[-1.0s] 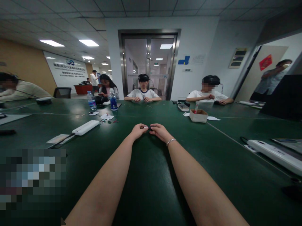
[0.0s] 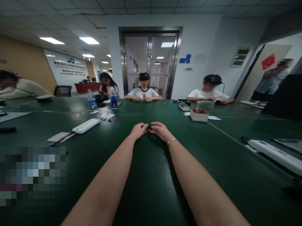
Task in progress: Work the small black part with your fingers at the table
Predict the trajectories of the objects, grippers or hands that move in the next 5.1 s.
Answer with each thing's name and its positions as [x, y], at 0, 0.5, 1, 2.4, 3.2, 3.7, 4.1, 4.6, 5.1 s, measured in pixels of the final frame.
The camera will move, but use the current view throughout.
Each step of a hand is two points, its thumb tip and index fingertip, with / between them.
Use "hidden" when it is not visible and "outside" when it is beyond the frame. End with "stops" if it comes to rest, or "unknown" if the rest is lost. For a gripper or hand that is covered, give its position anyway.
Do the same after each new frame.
left hand: [148, 125]/[147, 129] [147, 126]/[148, 125] [147, 126]/[147, 127] [146, 123]/[144, 131] [145, 124]/[146, 124] [146, 126]/[147, 125] [146, 126]/[146, 122] [147, 126]/[147, 125] [146, 127]/[147, 125]

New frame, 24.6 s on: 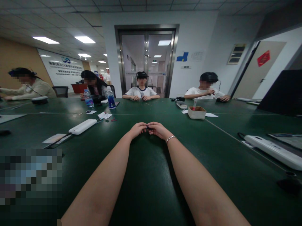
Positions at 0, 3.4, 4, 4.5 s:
small black part: [147, 127] [154, 129] stops
right hand: [149, 127]/[148, 125] [152, 132]/[153, 131] stops

